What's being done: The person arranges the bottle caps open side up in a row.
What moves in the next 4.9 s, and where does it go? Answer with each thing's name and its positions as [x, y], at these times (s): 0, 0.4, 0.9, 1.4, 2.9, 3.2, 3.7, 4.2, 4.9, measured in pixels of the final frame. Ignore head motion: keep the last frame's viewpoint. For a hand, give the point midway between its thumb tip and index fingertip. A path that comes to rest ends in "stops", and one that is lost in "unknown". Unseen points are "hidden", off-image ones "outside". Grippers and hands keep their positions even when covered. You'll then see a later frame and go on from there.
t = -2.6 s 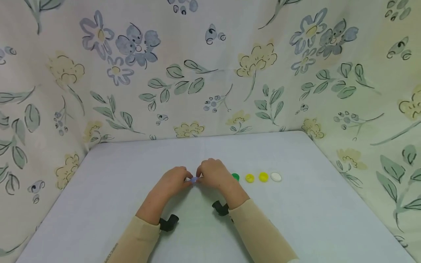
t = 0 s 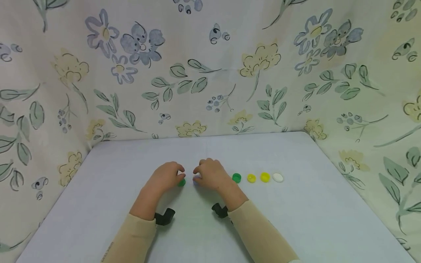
left hand: [182, 176] [177, 178] [179, 185] [179, 184] [178, 181] [179, 181] [177, 183] [170, 177] [162, 184]
right hand: [193, 178] [190, 179] [186, 182] [186, 182] [185, 180] [185, 178] [185, 179] [185, 175] [170, 183]

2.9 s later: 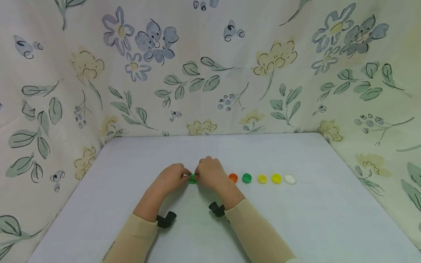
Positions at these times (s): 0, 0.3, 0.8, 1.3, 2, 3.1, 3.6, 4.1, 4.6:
left hand: [188, 180] [189, 179] [187, 181] [181, 175] [172, 182] [175, 178] stops
right hand: [195, 178] [196, 177] [196, 177] [195, 173] [180, 181] stops

